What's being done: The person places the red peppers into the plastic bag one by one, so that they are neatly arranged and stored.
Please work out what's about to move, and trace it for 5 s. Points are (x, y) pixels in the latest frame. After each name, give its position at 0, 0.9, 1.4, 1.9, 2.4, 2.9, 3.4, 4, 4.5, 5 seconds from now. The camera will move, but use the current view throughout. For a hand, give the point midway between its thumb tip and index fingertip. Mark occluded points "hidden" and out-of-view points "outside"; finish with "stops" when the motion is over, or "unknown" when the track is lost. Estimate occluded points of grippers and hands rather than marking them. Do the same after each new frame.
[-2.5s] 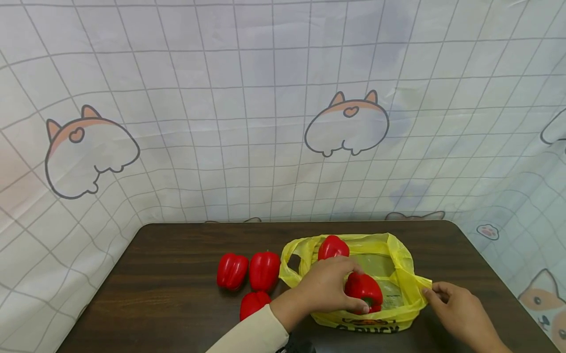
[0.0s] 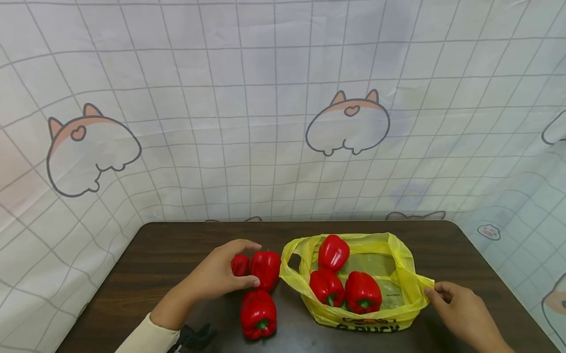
red bell pepper: (239, 266) (239, 266) (234, 270) (232, 269) (236, 253) (260, 246) (277, 244) (298, 240) (311, 239) (324, 237)
left hand: (260, 261) (239, 265) (236, 268) (234, 265) (238, 251) (261, 245) (276, 242) (297, 238) (309, 236) (322, 236)

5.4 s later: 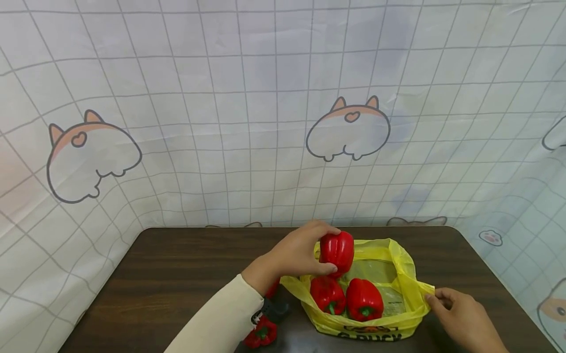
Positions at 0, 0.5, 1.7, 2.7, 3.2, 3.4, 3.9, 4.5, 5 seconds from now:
red bell pepper: (337, 251) (349, 255) (361, 259) (357, 257) (359, 263) (354, 263) stops
left hand: (335, 248) (347, 251) (359, 254) (355, 253) (348, 249) (343, 249) (321, 252) (286, 266) (265, 280)

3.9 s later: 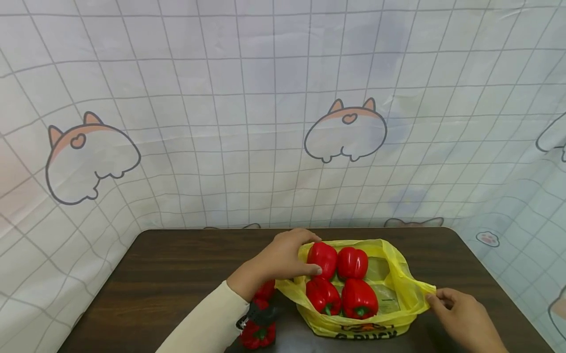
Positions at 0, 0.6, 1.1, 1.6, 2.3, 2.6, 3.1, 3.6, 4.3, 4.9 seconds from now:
red bell pepper: (258, 328) (258, 328) (258, 328) (258, 328) (256, 321) (258, 321) (263, 314) (279, 293) (307, 281) (331, 281)
left hand: (319, 252) (285, 267) (264, 281) (252, 298) (255, 312) (256, 313) (259, 305) (272, 284) (299, 273) (323, 271)

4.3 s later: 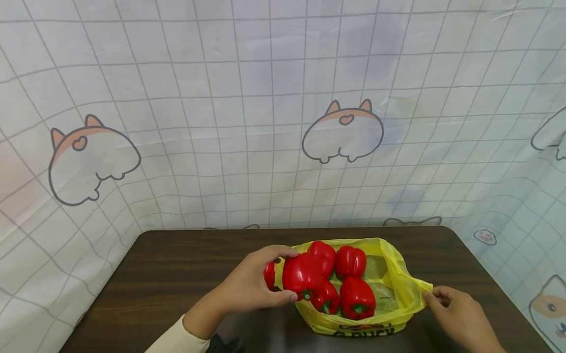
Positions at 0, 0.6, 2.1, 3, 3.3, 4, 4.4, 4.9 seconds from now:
red bell pepper: (302, 277) (327, 277) (367, 277) (384, 278) (387, 280) (394, 296) (386, 291) (386, 291)
left hand: (297, 272) (321, 270) (360, 270) (375, 272) (378, 274) (383, 281) (377, 277) (351, 265)

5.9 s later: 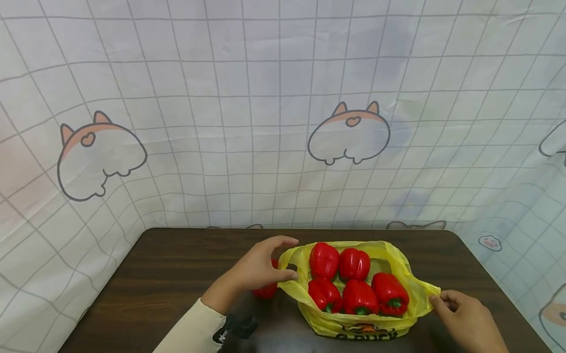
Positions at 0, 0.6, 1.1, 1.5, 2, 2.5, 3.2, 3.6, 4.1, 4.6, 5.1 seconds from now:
red bell pepper: (266, 288) (266, 288) (266, 288) (268, 277) (267, 260) (287, 249) (319, 238) (336, 240) (353, 245) (367, 250) (376, 254)
left hand: (297, 256) (268, 261) (264, 272) (264, 273) (260, 257) (276, 246) (307, 236) (326, 239) (343, 245) (358, 247) (368, 252)

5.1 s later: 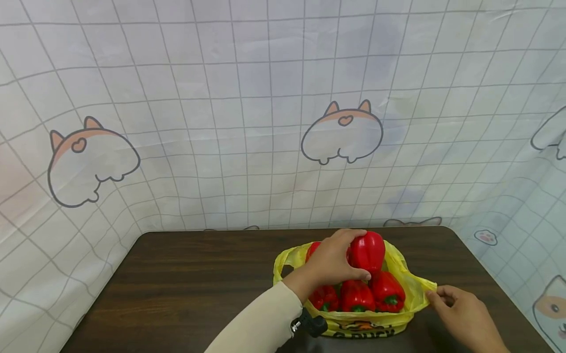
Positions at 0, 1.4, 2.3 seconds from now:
red bell pepper: (367, 253) (376, 254) (379, 257)

